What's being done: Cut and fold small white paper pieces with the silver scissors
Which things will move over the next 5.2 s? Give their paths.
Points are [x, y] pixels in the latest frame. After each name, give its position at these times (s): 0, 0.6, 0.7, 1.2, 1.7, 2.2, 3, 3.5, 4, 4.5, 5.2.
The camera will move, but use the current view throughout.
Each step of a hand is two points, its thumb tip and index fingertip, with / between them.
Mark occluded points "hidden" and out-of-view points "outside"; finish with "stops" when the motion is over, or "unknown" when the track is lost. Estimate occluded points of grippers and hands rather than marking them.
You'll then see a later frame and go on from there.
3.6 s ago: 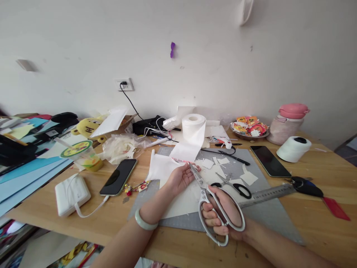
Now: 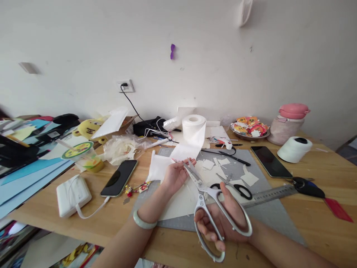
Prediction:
left hand: [185, 165]/[190, 158] [182, 157]/[192, 155] [182, 158]/[193, 155] [182, 158]/[193, 156] [183, 158]/[192, 158] [184, 159]/[192, 159] [187, 162]/[189, 154] [181, 160]/[186, 155] [179, 157]/[193, 155] stops
right hand: [219, 181]/[196, 220] [219, 180]/[199, 215] [219, 180]/[204, 214] [219, 181]/[213, 212] [219, 181]/[213, 213] [218, 181]/[215, 210] [217, 180]/[200, 218] [218, 182]/[197, 222] [217, 181]/[203, 216] [219, 181]/[213, 214] [215, 183]/[216, 213]

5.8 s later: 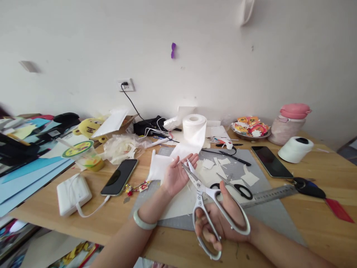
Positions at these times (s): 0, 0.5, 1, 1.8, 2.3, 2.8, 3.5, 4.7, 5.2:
left hand: [181, 157]/[192, 154] [185, 160]/[187, 152] [181, 158]/[192, 157] [180, 156]/[196, 159] [180, 156]/[195, 160] [183, 157]/[196, 156] [189, 165]/[191, 155] [190, 164]/[194, 156] [180, 160]/[181, 151]
right hand: [220, 180]/[200, 216] [218, 181]/[201, 218] [217, 181]/[202, 218] [207, 203]/[211, 217] [210, 211]/[214, 216] [213, 185]/[208, 218] [216, 182]/[201, 219] [214, 183]/[209, 216] [214, 184]/[204, 222]

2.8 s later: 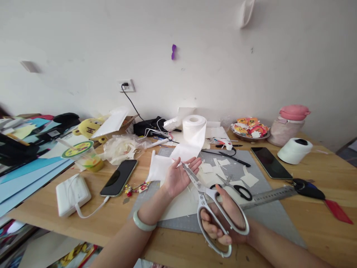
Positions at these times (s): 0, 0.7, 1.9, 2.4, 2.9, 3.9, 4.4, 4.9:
silver scissors: [205, 193] [204, 193] [205, 192] [203, 195] [205, 194] [206, 192] [212, 184] [218, 175]
left hand: [183, 157]/[196, 157] [188, 166]/[190, 156] [190, 165]/[194, 157] [180, 161]/[181, 152] [180, 157]/[194, 156] [176, 155]/[194, 154] [185, 164]/[187, 153] [184, 162]/[185, 156]
right hand: [213, 185]/[207, 219] [216, 183]/[201, 220] [214, 183]/[209, 217] [214, 185]/[204, 223] [217, 183]/[204, 222] [219, 182]/[217, 216] [224, 200]/[205, 204] [231, 201]/[213, 194]

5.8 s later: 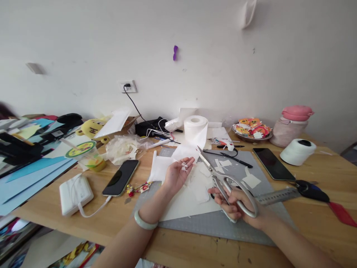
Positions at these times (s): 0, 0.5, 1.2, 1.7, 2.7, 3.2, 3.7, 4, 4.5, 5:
silver scissors: [218, 179] [218, 178] [216, 179] [215, 180] [217, 178] [214, 183] [211, 186] [212, 186] [212, 184] [214, 184]
left hand: [184, 165]/[186, 159] [181, 158]/[181, 164] [185, 163]/[185, 156] [183, 161]/[183, 163] [181, 157]/[179, 165] [184, 158]/[185, 157] [184, 159]/[185, 157] [183, 155]/[186, 163] [184, 160]/[187, 158] [180, 157]/[179, 164]
right hand: [229, 202]/[214, 193] [229, 199]/[216, 194] [228, 198]/[213, 193] [228, 200]/[213, 196] [223, 192]/[212, 196] [222, 201]/[215, 207] [223, 204]/[216, 209] [222, 195]/[214, 208] [225, 198]/[208, 205] [227, 192]/[210, 202]

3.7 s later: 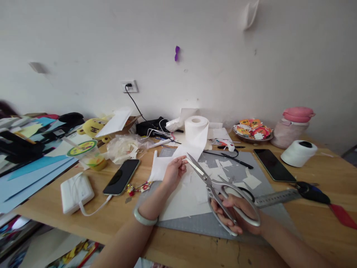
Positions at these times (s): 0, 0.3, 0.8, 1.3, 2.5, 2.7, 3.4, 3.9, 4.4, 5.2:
left hand: [184, 159]/[185, 157] [183, 155]/[186, 163] [185, 160]/[188, 158] [181, 157]/[180, 164] [177, 154]/[181, 157] [178, 153]/[180, 160] [182, 154]/[185, 157] [184, 157]/[186, 156] [185, 156]/[184, 160] [189, 161]/[185, 162]
right hand: [224, 204]/[216, 209] [223, 196]/[214, 208] [225, 199]/[209, 205] [227, 192]/[210, 203] [223, 196]/[206, 207] [224, 196]/[207, 207] [225, 194]/[206, 203] [224, 194]/[207, 203] [225, 193]/[208, 202] [228, 193]/[209, 201]

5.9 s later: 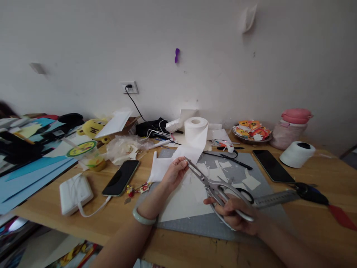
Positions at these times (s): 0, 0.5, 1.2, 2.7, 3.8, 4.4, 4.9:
silver scissors: [210, 187] [210, 187] [207, 195] stops
left hand: [189, 161]/[185, 161] [190, 162]/[188, 162] [193, 164]/[193, 166] [190, 165]/[191, 165] [189, 163]/[189, 163] [191, 165]/[191, 162] [192, 166]/[194, 162]
right hand: [226, 211]/[208, 204] [222, 213]/[208, 205] [205, 207]/[210, 221] [217, 182]/[207, 213] [215, 184]/[207, 215] [214, 185]/[208, 216] [213, 186]/[210, 217]

